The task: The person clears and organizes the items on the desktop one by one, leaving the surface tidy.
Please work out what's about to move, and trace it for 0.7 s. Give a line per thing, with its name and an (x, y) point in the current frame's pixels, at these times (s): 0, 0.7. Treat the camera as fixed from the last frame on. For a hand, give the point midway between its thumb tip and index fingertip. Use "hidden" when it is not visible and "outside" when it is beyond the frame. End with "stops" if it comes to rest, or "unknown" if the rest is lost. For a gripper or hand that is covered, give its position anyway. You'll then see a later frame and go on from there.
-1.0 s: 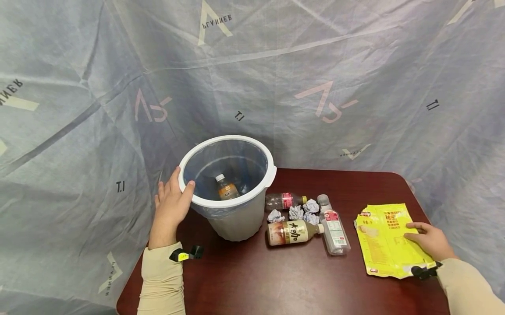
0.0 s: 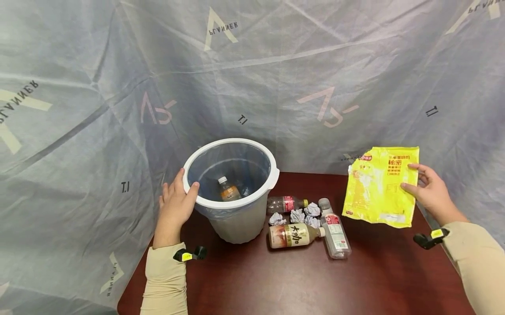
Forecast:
yellow chip bag: (382, 186) (360, 144)
right hand: (405, 175) (386, 132)

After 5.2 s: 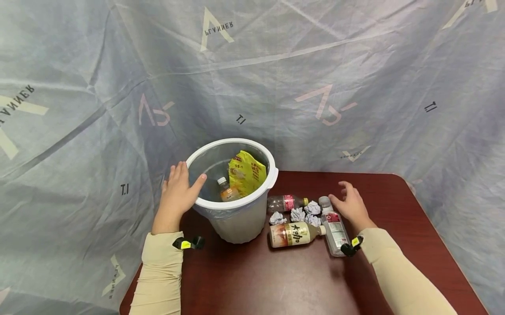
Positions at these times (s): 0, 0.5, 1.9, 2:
clear water bottle with red and white label: (335, 230) (334, 229) (298, 147) (294, 142)
right hand: (336, 189) (331, 213) (302, 131) (297, 127)

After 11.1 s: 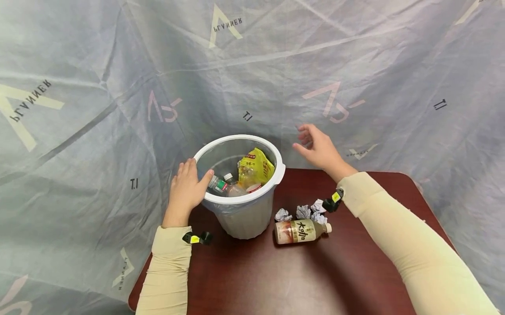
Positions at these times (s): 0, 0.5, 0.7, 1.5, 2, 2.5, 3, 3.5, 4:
coffee bottle with cream and brown label: (301, 231) (301, 231) (301, 231) (299, 234) (302, 224) (311, 198) (320, 175) (318, 157) (292, 146)
right hand: (295, 139) (299, 188) (297, 205) (297, 236) (302, 225) (312, 198) (323, 172) (321, 153) (291, 142)

